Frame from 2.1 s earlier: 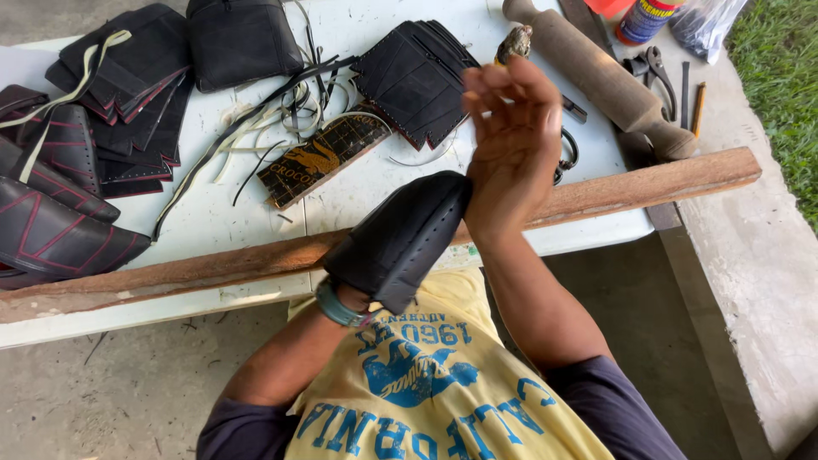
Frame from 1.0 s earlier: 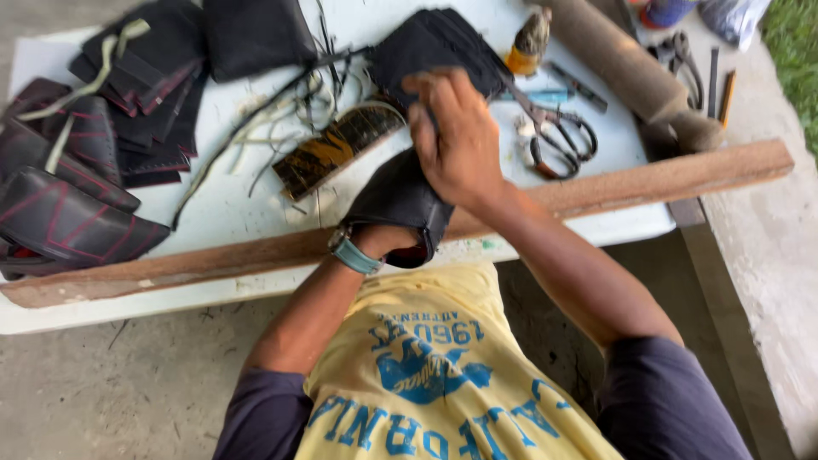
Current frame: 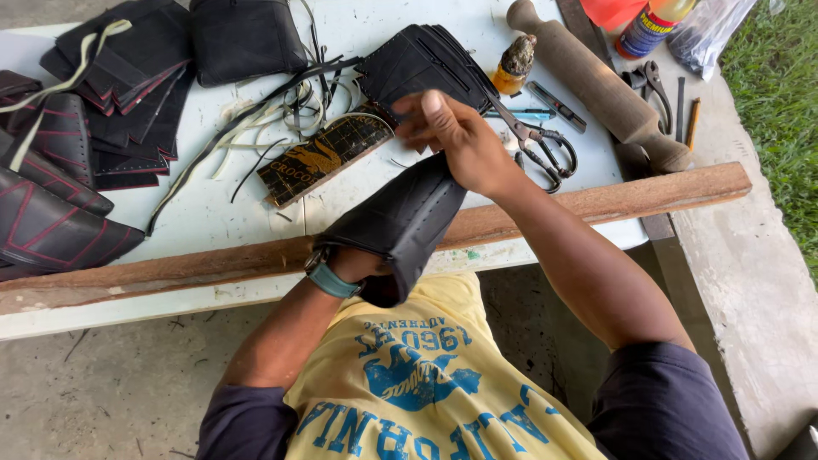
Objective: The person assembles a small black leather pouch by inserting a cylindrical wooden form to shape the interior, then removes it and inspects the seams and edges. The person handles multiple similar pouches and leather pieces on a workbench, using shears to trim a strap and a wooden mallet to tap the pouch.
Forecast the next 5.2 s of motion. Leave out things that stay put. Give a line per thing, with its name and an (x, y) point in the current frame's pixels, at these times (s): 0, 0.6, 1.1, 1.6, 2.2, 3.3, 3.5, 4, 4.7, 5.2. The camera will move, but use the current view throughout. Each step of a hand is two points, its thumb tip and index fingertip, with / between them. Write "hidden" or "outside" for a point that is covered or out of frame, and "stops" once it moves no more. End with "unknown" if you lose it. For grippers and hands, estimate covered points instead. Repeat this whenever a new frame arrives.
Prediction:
black leather zip pouch: (396, 227) (389, 209) (396, 193) (402, 201) (402, 196) (392, 150) (250, 56) (164, 47) (262, 55) (250, 66)
left hand: (418, 233)/(427, 196) (427, 201)/(431, 165) (438, 189)/(443, 156) (389, 175)/(412, 154) (366, 190)/(375, 172) (350, 169)/(331, 126) (222, 110)/(180, 67) (145, 76)/(108, 52) (222, 64)/(203, 47) (223, 84)/(185, 65)
right hand: (435, 94)/(399, 105) (396, 131)/(397, 108) (386, 138)/(383, 107) (440, 216)/(431, 149) (425, 201)/(427, 145) (453, 148)/(443, 124) (391, 122)/(387, 102) (314, 76)/(321, 16) (338, 78)/(322, 31) (332, 88)/(322, 49)

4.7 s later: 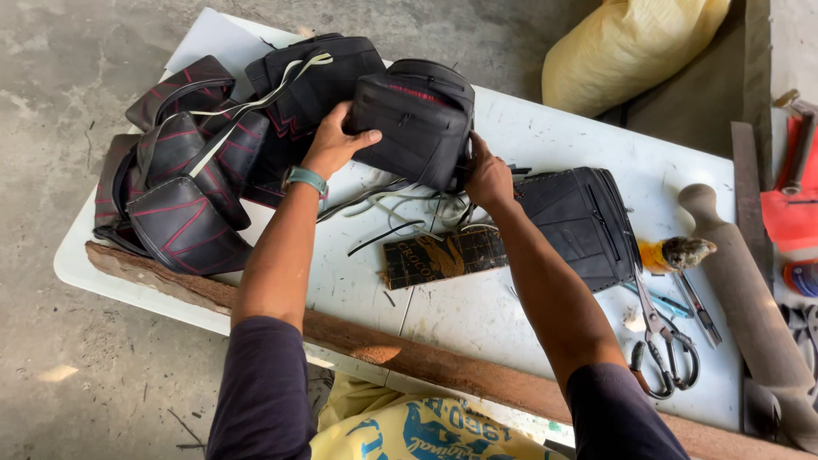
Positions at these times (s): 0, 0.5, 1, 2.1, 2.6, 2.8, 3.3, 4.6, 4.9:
black leather zip pouch: (409, 128) (402, 137) (412, 178) stops
black leather pouch with punched edges: (575, 225) (575, 225) (575, 225) (575, 225) (575, 225) (575, 225) (575, 225) (580, 222) (616, 171)
left hand: (378, 135)/(365, 109) (366, 147)/(340, 116) (486, 314)/(483, 282) (475, 423)/(484, 366) (524, 389)/(533, 326) (529, 336)/(547, 280) (489, 277)/(502, 230) (495, 275)/(504, 243) (493, 272)/(502, 240)
right hand: (468, 177)/(475, 131) (469, 203)/(479, 168) (542, 347)/(540, 340) (564, 259)/(601, 244) (639, 258)/(652, 239) (673, 257)/(720, 234) (609, 203)/(616, 202) (627, 190)/(625, 179) (645, 156)/(658, 156)

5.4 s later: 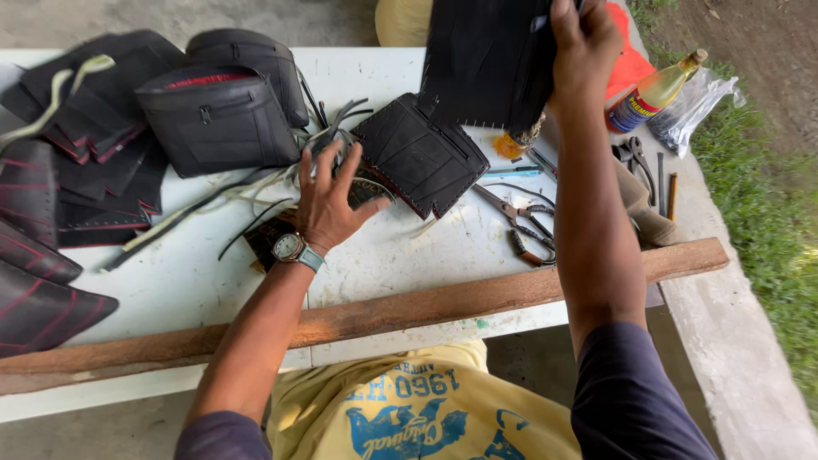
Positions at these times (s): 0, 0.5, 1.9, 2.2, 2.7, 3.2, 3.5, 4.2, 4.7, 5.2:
black leather pouch with punched edges: (488, 57) (447, 239) (314, 271) (361, 293) (435, 310) (435, 319) (443, 320) (382, 261) (402, 252) (408, 250)
left hand: (385, 202)/(357, 144) (400, 229)/(381, 175) (299, 306)/(256, 263) (338, 318)/(312, 263) (339, 355)/(372, 273) (372, 375)/(403, 280) (400, 361)/(415, 264) (391, 265)/(356, 185) (375, 230)/(365, 181) (384, 229)/(381, 185)
right hand: (555, 9)/(554, 26) (524, 180)/(490, 188) (402, 297)/(388, 296) (386, 327)/(370, 286) (428, 268)/(414, 236) (436, 271)/(417, 240) (454, 265)/(430, 233) (412, 264)/(400, 187) (410, 236)/(402, 187) (413, 226)/(393, 207)

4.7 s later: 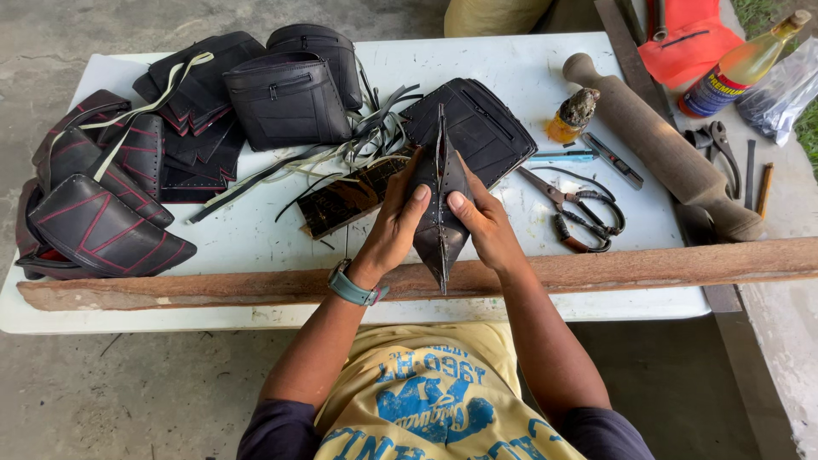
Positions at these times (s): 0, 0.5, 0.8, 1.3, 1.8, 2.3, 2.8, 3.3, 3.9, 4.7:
black leather pouch with punched edges: (441, 204) (446, 204) (448, 204) (440, 212) (446, 219) (435, 228) (447, 233) (434, 232) (401, 231) (428, 249)
left hand: (422, 191)/(419, 152) (429, 188)/(433, 156) (436, 189)/(428, 149) (434, 183)/(426, 128) (440, 183)/(429, 143) (454, 212)/(446, 130) (452, 225)/(454, 148) (433, 205)/(429, 149) (384, 206)/(387, 153) (425, 213)/(421, 161)
right hand: (454, 197)/(453, 159) (458, 190)/(444, 178) (459, 191)/(446, 184) (453, 194)/(453, 163) (458, 186)/(456, 165) (450, 206)/(457, 179) (461, 225)/(466, 156) (470, 229)/(477, 198) (498, 326)/(524, 339) (439, 198)/(436, 162)

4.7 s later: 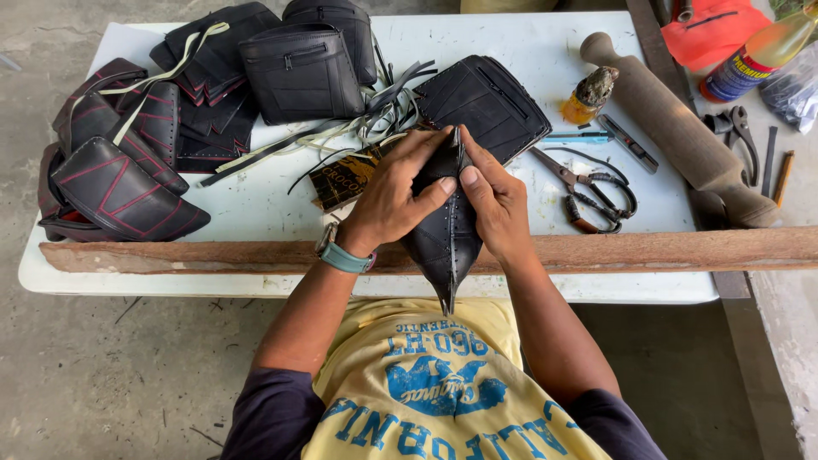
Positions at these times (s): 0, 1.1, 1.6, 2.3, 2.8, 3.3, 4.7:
black leather pouch with punched edges: (450, 220) (460, 226) (459, 227) (460, 201) (454, 249) (445, 213) (428, 226)
left hand: (449, 182)/(447, 132) (472, 187)/(469, 146) (477, 179)/(473, 151) (430, 128)/(446, 144) (465, 205)/(468, 201) (446, 175)/(442, 165) (426, 204)/(406, 141)
right hand: (464, 169)/(461, 133) (483, 165)/(481, 150) (486, 162)/(488, 157) (481, 242)/(498, 233) (481, 217)/(469, 194) (463, 192)/(465, 177) (449, 218)/(452, 167)

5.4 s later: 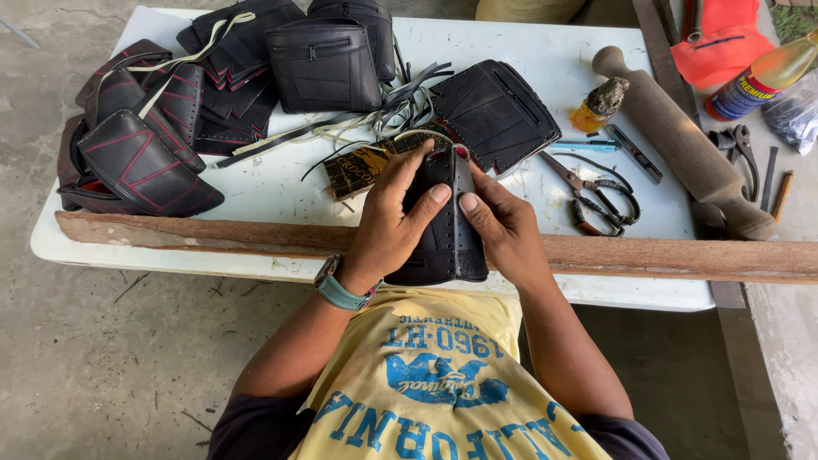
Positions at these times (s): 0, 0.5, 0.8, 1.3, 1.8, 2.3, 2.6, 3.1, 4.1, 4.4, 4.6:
black leather pouch with punched edges: (444, 217) (452, 238) (460, 236) (444, 241) (444, 238) (440, 228) (437, 221) (439, 225) (442, 234) stops
left hand: (446, 190)/(431, 142) (453, 212)/(444, 161) (464, 217)/(455, 158) (411, 233)/(379, 182) (390, 257)/(474, 212) (389, 203)/(435, 198) (417, 225)/(390, 168) (455, 265)/(453, 196) (449, 268)/(455, 218) (454, 265)/(456, 214) (455, 264)/(457, 217)
right hand: (464, 199)/(464, 167) (475, 186)/(469, 172) (468, 182)/(475, 178) (473, 264)/(472, 184) (466, 258)/(481, 188) (450, 250)/(475, 190) (441, 251)/(466, 187) (474, 247)/(473, 194) (478, 264)/(469, 236) (475, 259)/(470, 233) (476, 257)/(470, 232)

